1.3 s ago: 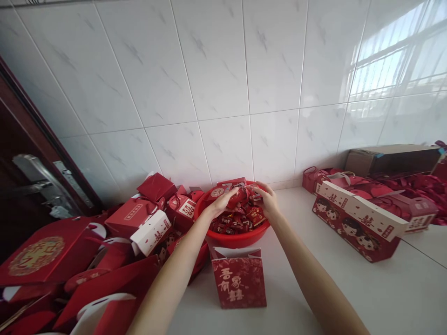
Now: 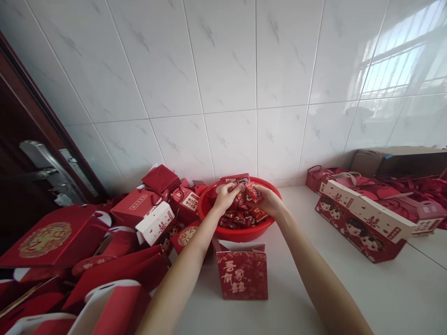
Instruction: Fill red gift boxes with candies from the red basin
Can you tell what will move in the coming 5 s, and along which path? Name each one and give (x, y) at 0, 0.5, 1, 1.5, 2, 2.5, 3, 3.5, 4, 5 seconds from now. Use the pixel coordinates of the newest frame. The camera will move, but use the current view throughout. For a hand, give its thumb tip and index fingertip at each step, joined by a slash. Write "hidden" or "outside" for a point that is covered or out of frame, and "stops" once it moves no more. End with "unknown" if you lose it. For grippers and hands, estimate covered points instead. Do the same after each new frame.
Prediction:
handful of red wrapped candies: (249, 193) (251, 193) (255, 190) (253, 191) (255, 192) (254, 193) (253, 193) (252, 194) (250, 192) (251, 229)
orange-red wrapped candy: hidden hidden hidden hidden (236, 199) (230, 220) (238, 245) (238, 238) hidden hidden
left hand: (245, 184)/(236, 192) (245, 184)/(241, 192) (244, 213)/(248, 214) (241, 217)/(248, 215) (244, 200)/(242, 191) (232, 231)/(236, 216) (228, 242)/(236, 250) (228, 235)/(233, 242) (231, 234)/(242, 239) (241, 266)/(240, 243)
right hand: (251, 186)/(251, 185) (253, 186)/(253, 185) (261, 182)/(262, 182) (259, 183)/(261, 183) (256, 183)/(258, 183) unknown

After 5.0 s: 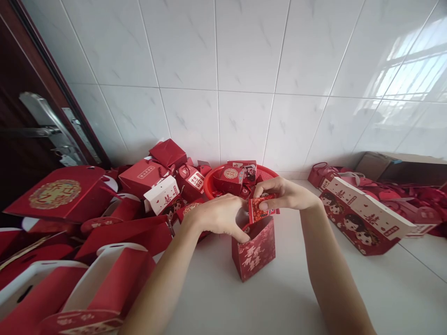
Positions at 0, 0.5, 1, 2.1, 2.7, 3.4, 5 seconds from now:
red floral gift box with gold characters: (254, 247) (255, 248) hidden (274, 239) (277, 251) (279, 252) hidden
right hand: (260, 208)/(258, 209) (255, 218)/(247, 210) (257, 207)/(241, 190) (292, 224)/(286, 231) (303, 220)/(287, 231) (303, 234)/(291, 234) (333, 213)/(326, 197)

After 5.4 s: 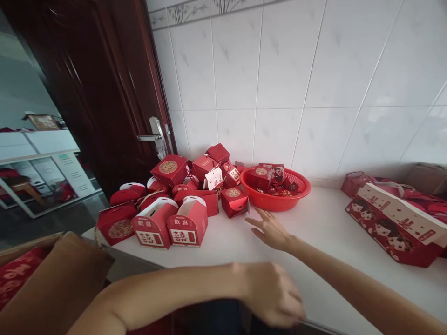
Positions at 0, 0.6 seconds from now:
small red gift box with rounded flaps and gold emblem: (234, 201) (252, 214)
left hand: (291, 324)/(292, 325) (251, 205)/(253, 193)
right hand: (255, 228)/(245, 220) (268, 200)/(263, 197)

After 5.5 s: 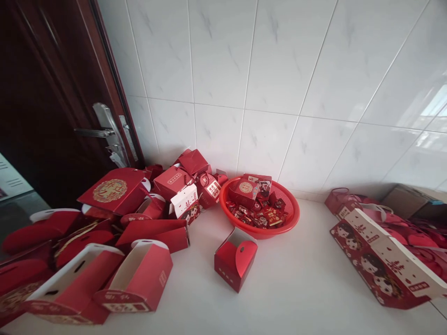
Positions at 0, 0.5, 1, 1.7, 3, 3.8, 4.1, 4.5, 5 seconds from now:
small red gift box with rounded flaps and gold emblem: (235, 259) (235, 259) (235, 259) (235, 262) (244, 282) (256, 253) stops

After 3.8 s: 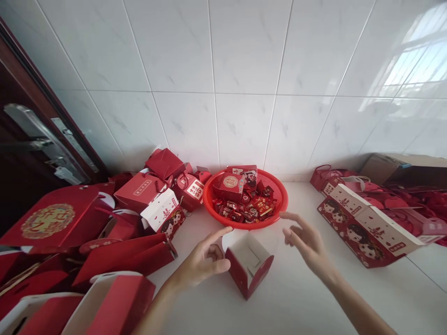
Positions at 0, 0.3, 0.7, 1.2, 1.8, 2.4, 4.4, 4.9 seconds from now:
bunch of red and white wrapped candies: hidden hidden hidden hidden (252, 195) (259, 180) (262, 185) (263, 187)
left hand: (230, 262)/(230, 229) (222, 216)/(222, 215) (246, 222)/(250, 207) (249, 209)/(249, 206) (246, 204)/(250, 201) (263, 190)/(265, 181) (263, 194)/(259, 190) (258, 203)/(259, 199)
right hand: (282, 227)/(276, 218) (264, 191)/(262, 191) (254, 219)/(248, 210) (256, 215)/(253, 212) (254, 205)/(252, 197) (261, 179)/(265, 178) (272, 176)/(272, 175) (270, 176)/(272, 174)

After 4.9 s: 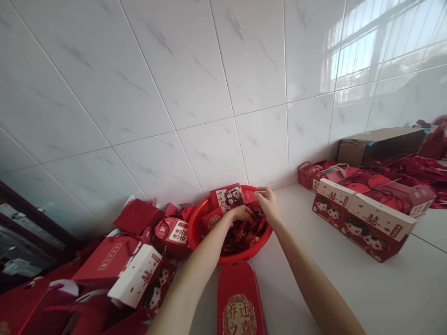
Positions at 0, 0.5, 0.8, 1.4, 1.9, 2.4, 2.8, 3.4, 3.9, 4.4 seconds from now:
bunch of red and white wrapped candies: (253, 205) (243, 199) (238, 193) (239, 197) (235, 191) (234, 190) (228, 188) (225, 199) hidden hidden
left hand: (253, 225)/(253, 220) (250, 211)/(248, 205) (248, 190)/(246, 192) (243, 188)/(246, 195) (243, 190)/(237, 189) (243, 187)/(238, 189) (224, 176)/(232, 184) (245, 195)/(247, 202) (262, 222)/(259, 219) (254, 219)/(253, 217)
right hand: (254, 193)/(256, 190) (250, 193)/(250, 193) (242, 202)/(244, 198) (245, 200)/(249, 197) (243, 198)/(247, 196) (241, 200)/(249, 207) (236, 212)/(246, 216) (256, 186)/(257, 193) stops

